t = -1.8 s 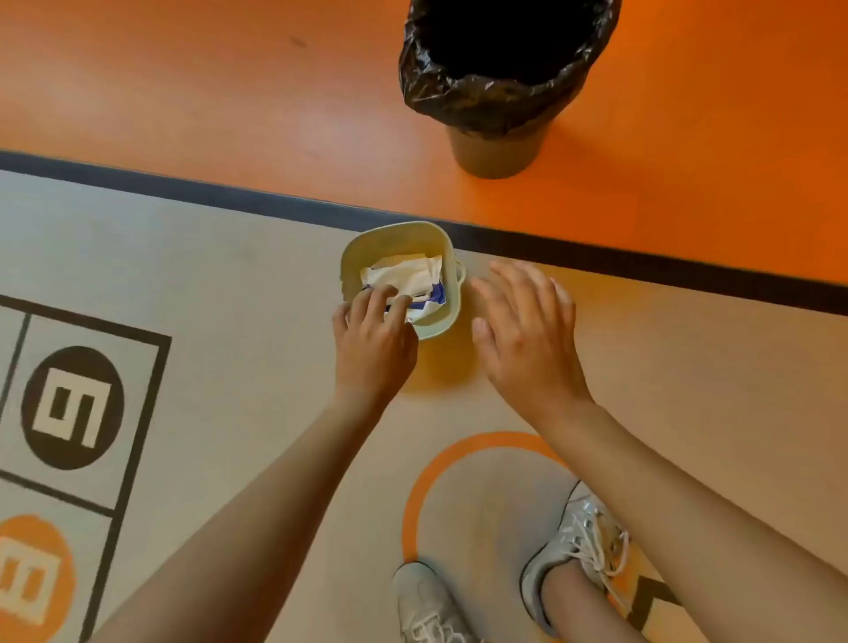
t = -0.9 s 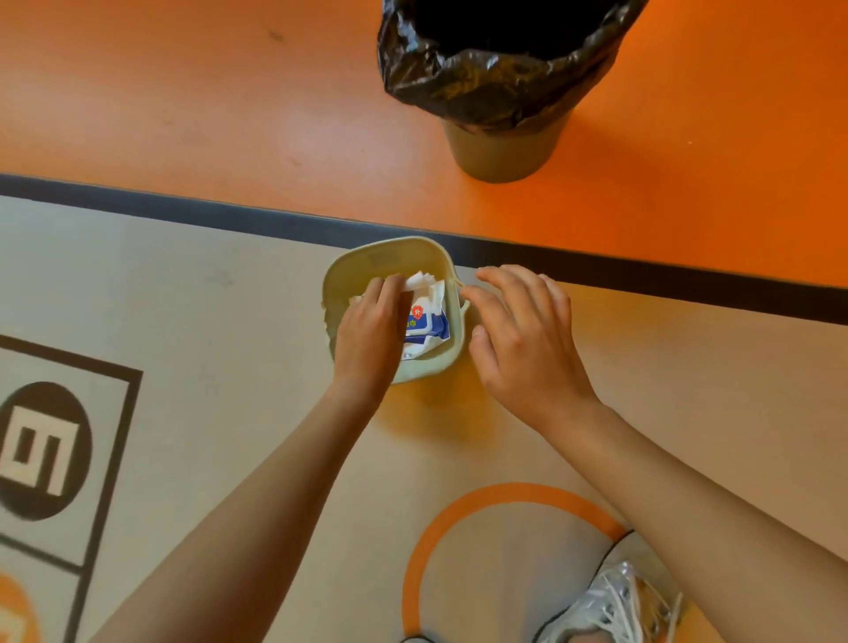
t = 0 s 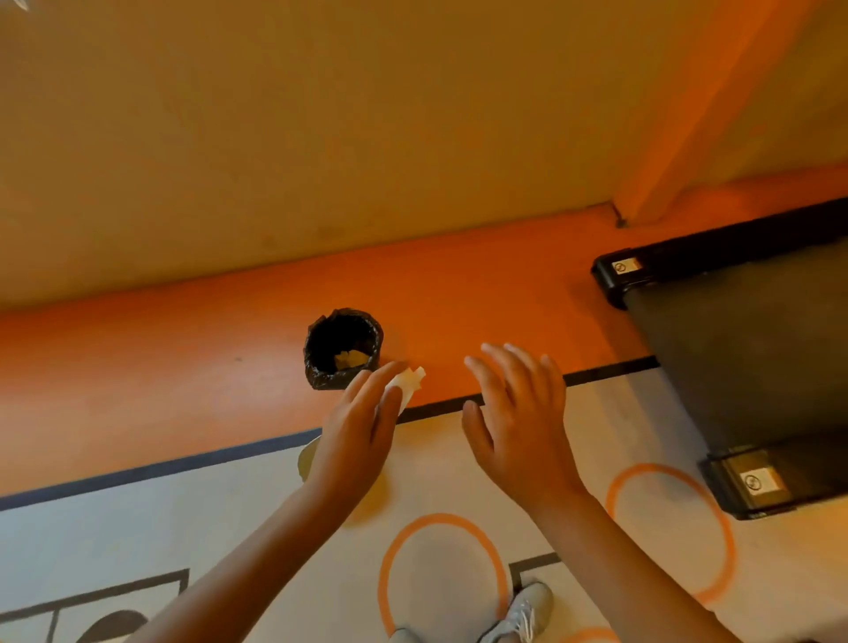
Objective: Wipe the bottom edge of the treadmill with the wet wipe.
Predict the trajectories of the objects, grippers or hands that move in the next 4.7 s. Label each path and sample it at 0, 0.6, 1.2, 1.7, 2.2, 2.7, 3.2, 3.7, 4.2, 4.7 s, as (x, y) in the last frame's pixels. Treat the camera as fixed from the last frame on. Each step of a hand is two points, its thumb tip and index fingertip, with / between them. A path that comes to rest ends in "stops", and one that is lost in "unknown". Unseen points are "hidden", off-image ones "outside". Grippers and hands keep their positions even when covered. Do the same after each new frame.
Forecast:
white wet wipe: (404, 384) outside outside outside (772, 427) (741, 449) (744, 458) (753, 462) (760, 469) (765, 468)
left hand: (398, 387)/(408, 358) outside outside outside (772, 432)/(752, 418) (743, 453)/(727, 440) (747, 461)/(734, 447) (759, 467)/(741, 454) (764, 477)/(750, 467) (774, 480)/(753, 459)
right hand: (473, 396)/(472, 357) outside outside outside outside/(837, 426) (799, 450)/(784, 436) (802, 459)/(784, 445) (805, 460)/(786, 447) stops

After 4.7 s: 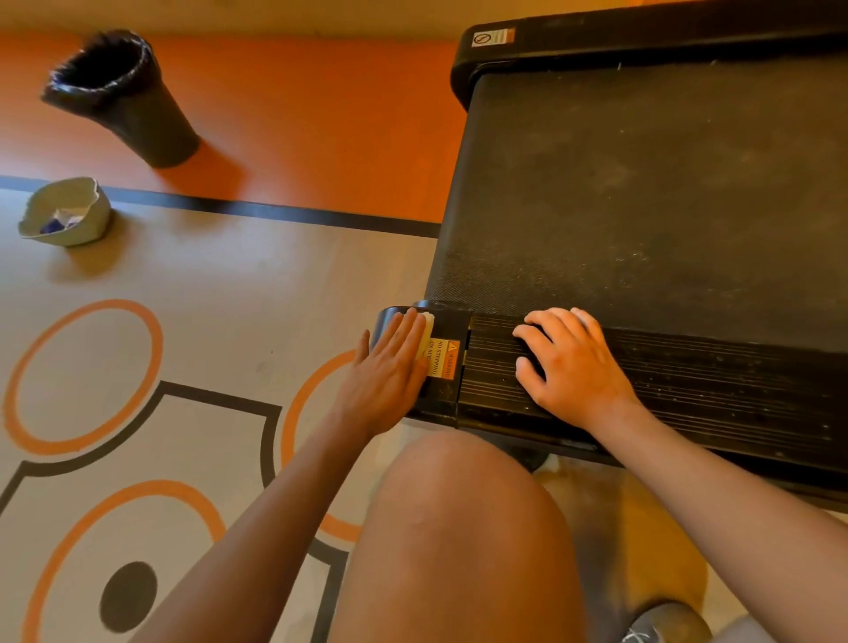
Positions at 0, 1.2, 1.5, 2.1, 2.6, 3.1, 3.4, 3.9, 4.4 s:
left hand: (426, 357)/(423, 314) (423, 342)/(408, 304) (422, 345)/(410, 308) (409, 366)/(399, 328) (419, 361)/(409, 324) (412, 356)/(399, 320) (424, 336)/(409, 299) (431, 347)/(420, 309) (435, 365)/(424, 328)
right hand: (523, 358)/(520, 337) (525, 359)/(520, 335) (545, 381)/(551, 340) (542, 382)/(551, 345) (542, 382)/(553, 344) (543, 383)/(554, 346) (544, 382)/(554, 345) (541, 383)/(553, 345) (549, 385)/(556, 353)

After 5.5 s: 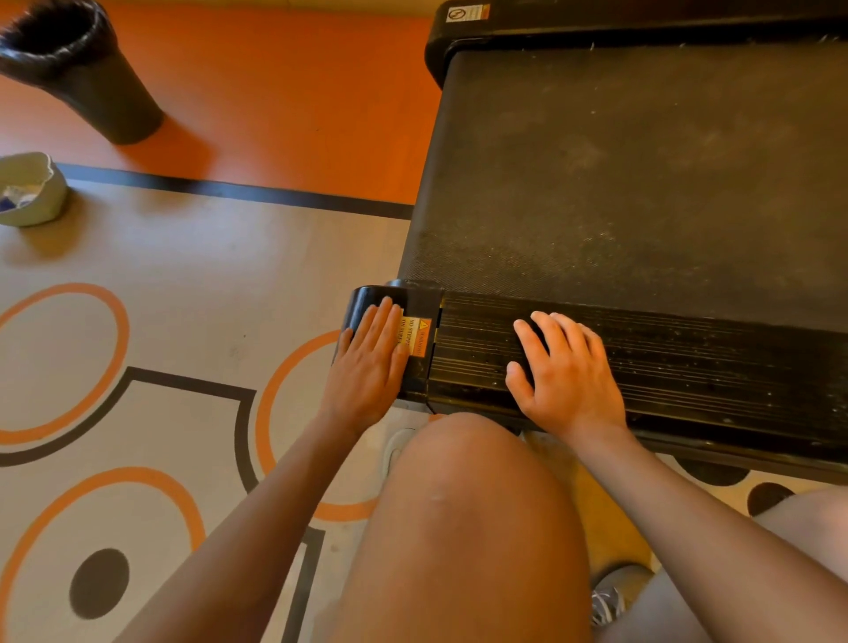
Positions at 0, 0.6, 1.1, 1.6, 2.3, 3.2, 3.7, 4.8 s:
left hand: (403, 342)/(393, 305) (415, 323)/(403, 289) (418, 331)/(405, 294) (421, 324)/(404, 287) (428, 319)/(416, 285) (425, 323)/(415, 288) (428, 337)/(419, 301) (432, 330)/(425, 295)

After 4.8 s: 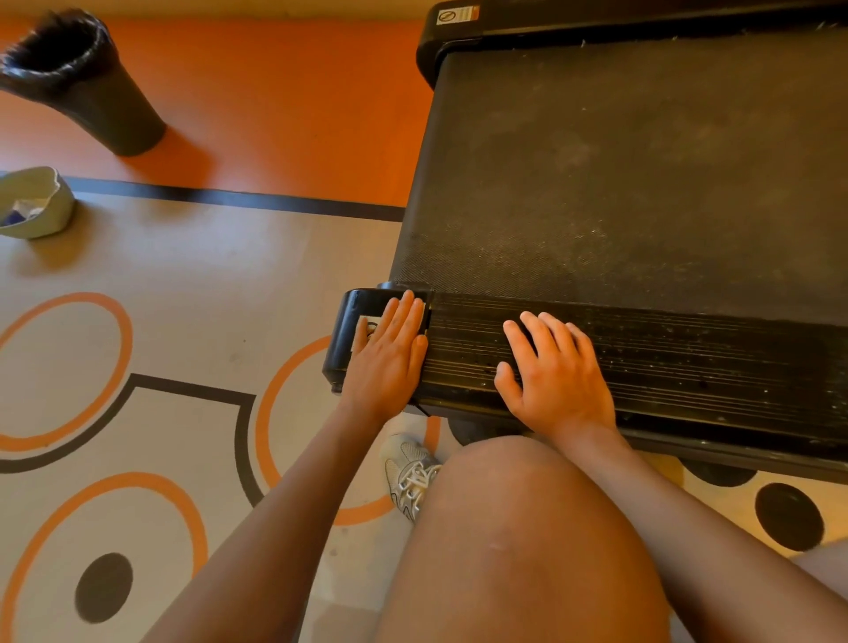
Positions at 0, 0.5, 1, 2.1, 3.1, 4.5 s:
left hand: (421, 332)/(415, 296) (434, 344)/(424, 307) (445, 342)/(435, 301) (453, 364)/(439, 322) (460, 359)/(447, 319) (477, 326)/(467, 287)

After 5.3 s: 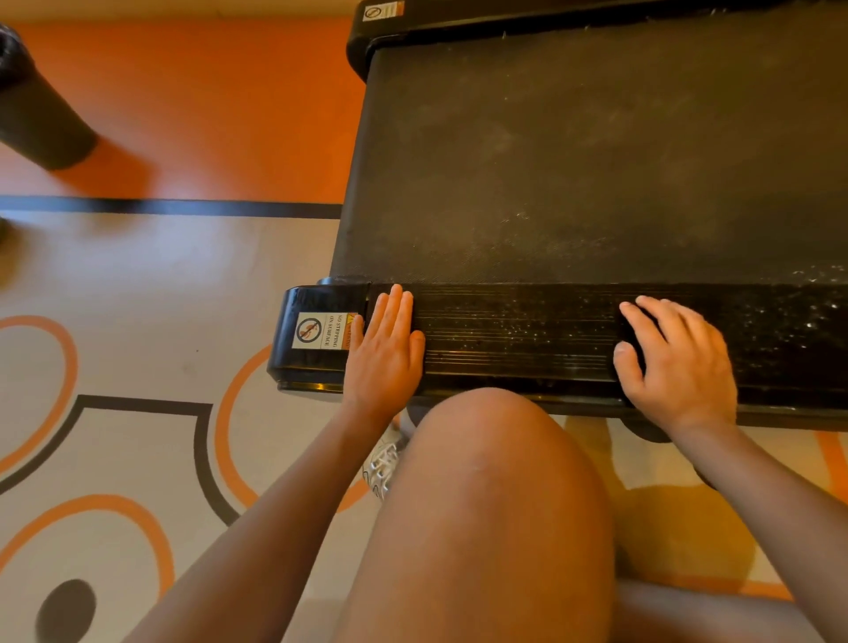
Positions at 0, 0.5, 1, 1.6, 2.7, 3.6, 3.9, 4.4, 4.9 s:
left hand: (414, 327)/(404, 290) (407, 357)/(393, 320) (409, 354)/(394, 316) (421, 348)/(406, 309) (429, 329)/(413, 293) (427, 312)/(412, 277) (424, 346)/(409, 308) (433, 369)/(418, 329) (433, 363)/(417, 324)

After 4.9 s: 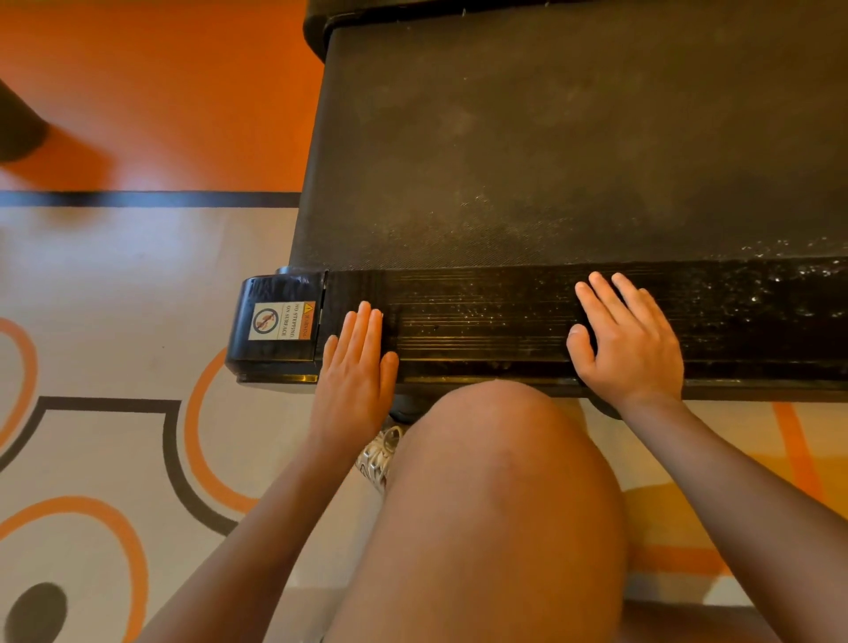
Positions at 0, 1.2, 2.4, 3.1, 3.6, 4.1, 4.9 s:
left hand: (389, 350)/(374, 311) (407, 335)/(387, 296) (418, 305)/(400, 269) (420, 300)/(402, 264) (422, 294)/(403, 258) (420, 314)/(402, 277) (425, 333)/(408, 293)

